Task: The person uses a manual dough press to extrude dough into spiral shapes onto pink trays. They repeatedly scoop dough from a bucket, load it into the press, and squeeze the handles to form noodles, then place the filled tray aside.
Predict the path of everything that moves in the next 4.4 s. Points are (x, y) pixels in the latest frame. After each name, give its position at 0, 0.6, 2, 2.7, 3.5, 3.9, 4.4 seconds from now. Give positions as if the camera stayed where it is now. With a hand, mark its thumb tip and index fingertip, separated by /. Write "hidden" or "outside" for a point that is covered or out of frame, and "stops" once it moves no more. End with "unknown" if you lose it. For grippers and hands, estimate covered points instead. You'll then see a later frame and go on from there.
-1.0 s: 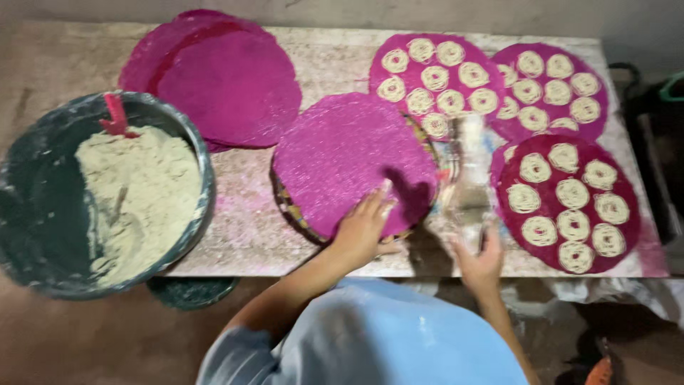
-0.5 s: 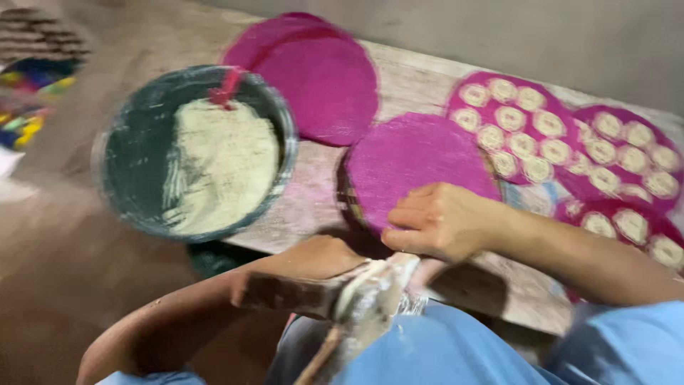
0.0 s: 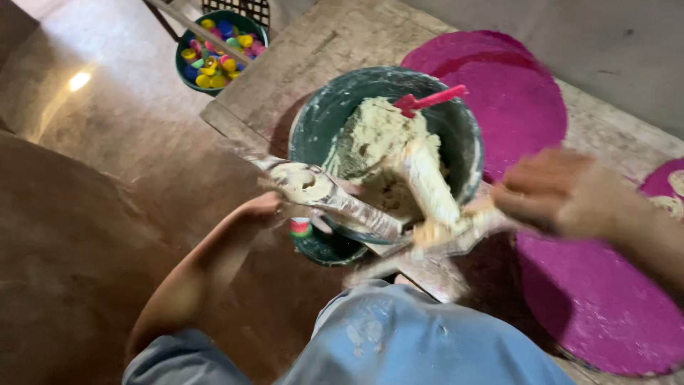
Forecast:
wooden dough press: (315, 190) (307, 157) (369, 161) (345, 152) (342, 149) (321, 138) (331, 121)
thin wooden dough spatula: hidden hidden (383, 169) (384, 144) (373, 133) (377, 128) (381, 119)
left hand: (336, 229)/(357, 218) (328, 159)/(324, 154) (389, 187)/(386, 151) (370, 159)/(359, 125) (358, 148)/(344, 108) (345, 143)/(333, 121) (345, 123)/(316, 78)
right hand: (509, 208)/(496, 196) (375, 178)/(369, 167) (412, 173)/(410, 163) (452, 156)/(436, 150) (435, 141)/(420, 137) (429, 144)/(413, 133) (408, 157)/(395, 139)

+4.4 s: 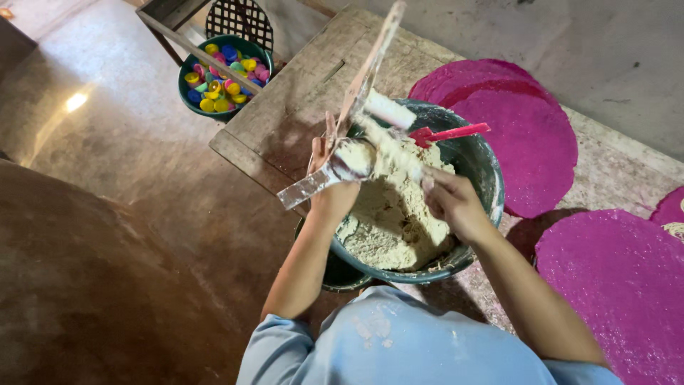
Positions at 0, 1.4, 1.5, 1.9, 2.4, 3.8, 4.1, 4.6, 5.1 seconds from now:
wooden dough press: (351, 158) outside outside (666, 382) (651, 351) (626, 318) (646, 317) (624, 277) (619, 264)
thin wooden dough spatula: (401, 155) (381, 223) stops
left hand: (364, 159)/(336, 117) outside/(664, 361) outside (654, 323)/outside (576, 260)/(594, 246) (552, 278)/(559, 278) (566, 312)/(574, 273) (557, 200)/(578, 200) (552, 184)/(576, 192)
right hand: (427, 192)/(413, 173) outside outside outside outside outside/(650, 363) outside/(660, 376) (679, 321)/(640, 345) (670, 305)/(640, 328)

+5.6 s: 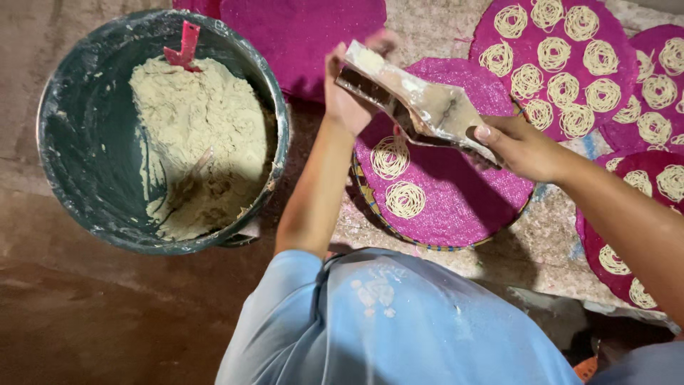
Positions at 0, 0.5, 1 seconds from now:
wooden dough press: (425, 109) (440, 100) (433, 81)
left hand: (348, 46)/(382, 50) (374, 142)/(369, 105) (341, 3)/(362, 14)
right hand: (476, 129)/(465, 142) (490, 122)/(469, 142) (479, 97)/(474, 126)

